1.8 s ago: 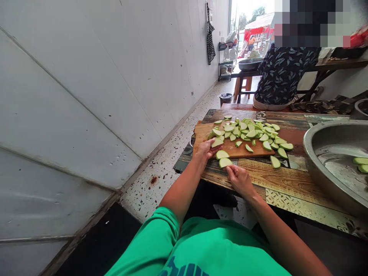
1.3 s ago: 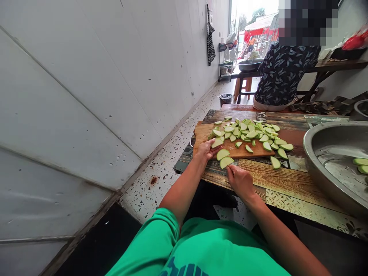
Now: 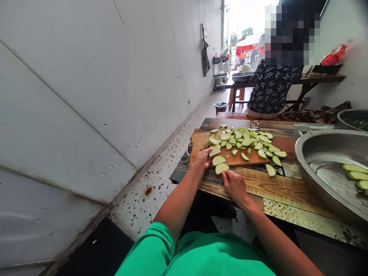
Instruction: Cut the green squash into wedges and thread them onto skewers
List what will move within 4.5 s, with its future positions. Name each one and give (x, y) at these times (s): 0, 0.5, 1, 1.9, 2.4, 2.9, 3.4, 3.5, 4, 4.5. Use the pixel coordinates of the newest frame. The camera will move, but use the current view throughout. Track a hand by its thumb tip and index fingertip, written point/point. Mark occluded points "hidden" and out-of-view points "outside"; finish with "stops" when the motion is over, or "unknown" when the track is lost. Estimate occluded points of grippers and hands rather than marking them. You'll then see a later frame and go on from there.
bamboo skewer with squash slices: (221, 166) (222, 164) (237, 168) (237, 164) (241, 164) stops
half-moon green squash slice: (215, 152) (215, 152) (232, 153) (229, 150) (233, 149) stops
left hand: (214, 148)/(214, 147) (211, 147)/(213, 147) (228, 155)/(227, 154) (239, 160)/(243, 162) (242, 160)/(247, 163) (241, 158)/(240, 161) (243, 161)/(244, 163) (243, 161)/(244, 163) (244, 163)/(244, 164) (247, 163)/(246, 167)
right hand: (223, 172)/(221, 177) (225, 172)/(222, 176) (239, 177)/(235, 180) (241, 181)/(236, 179) (244, 180)/(237, 177) (243, 180)/(236, 178) (245, 180)/(238, 179) stops

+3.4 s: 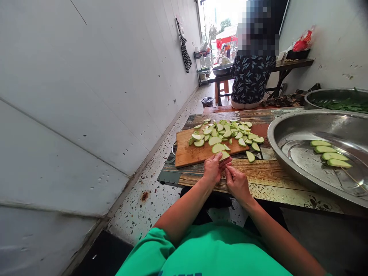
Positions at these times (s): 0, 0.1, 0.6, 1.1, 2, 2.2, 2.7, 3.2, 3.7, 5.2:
bamboo skewer with squash slices: (223, 153) (222, 155) (222, 154) (222, 155) (218, 158) (219, 159) (214, 161) (214, 162) (235, 155) (251, 155)
half-moon green squash slice: (215, 141) (214, 141) (214, 142) (215, 141) (209, 143) (209, 142) (204, 146) (206, 148) (229, 143) (247, 143)
left hand: (223, 152)/(224, 154) (223, 153)/(224, 154) (224, 154)/(224, 155) (226, 154)/(226, 158) (214, 144)/(217, 146) (215, 145)/(219, 147) (201, 141)/(205, 141) (203, 143)/(207, 143) (202, 143)/(203, 141) (190, 138)/(194, 132)
right hand: (226, 170)/(220, 170) (226, 170)/(220, 170) (226, 169)/(220, 171) (226, 168)/(220, 172) (224, 171)/(219, 174) (224, 171)/(219, 174) (222, 173)/(217, 176) (221, 173)/(217, 176) (239, 171)/(233, 169) (254, 172)/(249, 170)

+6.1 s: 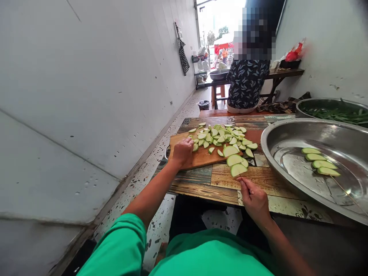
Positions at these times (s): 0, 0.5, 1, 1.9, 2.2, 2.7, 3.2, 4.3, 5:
bamboo skewer with squash slices: (236, 164) (236, 179) (263, 173) (221, 174) stops
half-moon green squash slice: (231, 151) (226, 163) (257, 157) (213, 165) stops
half-moon green squash slice: (244, 163) (244, 163) (243, 149) (202, 150) (203, 150) (203, 150) (204, 150) (204, 151) (207, 151)
left hand: (193, 144)/(194, 143) (236, 168)/(244, 167) (244, 163)/(244, 157) (200, 148)/(201, 148) (200, 148)/(202, 148) (201, 148)/(201, 148) (203, 148)/(202, 148) (201, 149)/(201, 148) (205, 148)/(205, 148)
right hand: (241, 182)/(237, 179) (250, 205)/(242, 196) (268, 204)/(260, 195) (232, 195)/(228, 192) stops

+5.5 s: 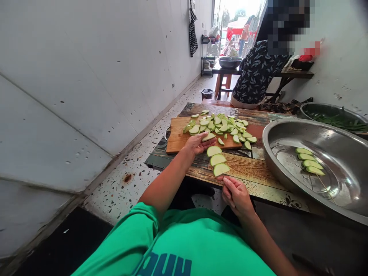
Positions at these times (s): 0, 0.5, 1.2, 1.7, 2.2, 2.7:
bamboo skewer with squash slices: (219, 162) (219, 161) (219, 160) (220, 157) (233, 159) (317, 162)
half-moon green squash slice: (214, 151) (215, 151) (215, 149) (216, 147) (227, 149) (313, 156)
half-moon green squash slice: (209, 137) (211, 137) (211, 138) (214, 140) (223, 140) (307, 151)
left hand: (208, 134)/(207, 133) (212, 134)/(210, 133) (212, 134)/(212, 132) (213, 137)/(215, 136) (205, 134)/(206, 136) (203, 140)/(203, 138)
right hand: (223, 178)/(216, 179) (222, 177)/(216, 179) (221, 175)/(216, 177) (223, 171)/(219, 173) (246, 185)/(237, 181) (333, 172)/(327, 177)

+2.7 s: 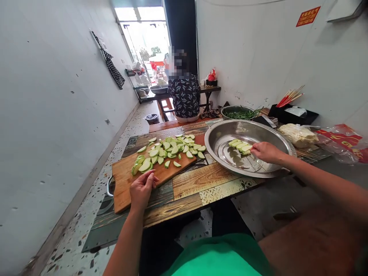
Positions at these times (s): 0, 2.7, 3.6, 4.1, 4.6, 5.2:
bamboo skewer with squash slices: (241, 148) (234, 152) stops
half-moon green squash slice: (238, 145) (230, 148) stops
thin bamboo skewer: hidden (150, 205) (158, 208) (175, 193) (187, 186) (183, 191)
left hand: (155, 174)/(156, 171) (130, 191)/(159, 187) (144, 192)/(163, 191) (165, 181)/(169, 173) unknown
right hand: (252, 149)/(252, 154) (223, 245)/(204, 220) unknown

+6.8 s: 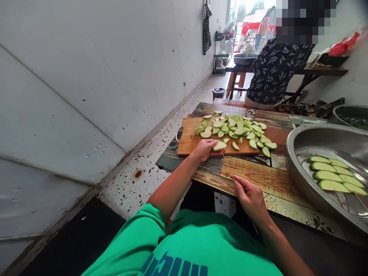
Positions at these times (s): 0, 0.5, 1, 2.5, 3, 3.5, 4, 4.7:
thin bamboo skewer: (232, 175) (233, 185) (232, 185) (229, 172) (232, 178) (231, 185) (233, 184) (234, 181)
left hand: (220, 141)/(222, 143) (219, 140)/(222, 142) (217, 137)/(222, 138) (217, 138)/(222, 138) (218, 140)/(223, 139) (222, 142)/(225, 141) (223, 141)/(225, 139) (222, 138)/(227, 137)
right hand: (234, 182)/(227, 176) (229, 177)/(223, 177) (227, 174)/(223, 174) (227, 171)/(223, 172) (226, 169)/(224, 167) (227, 167)/(222, 170) (228, 162)/(223, 166) (228, 163)/(225, 160)

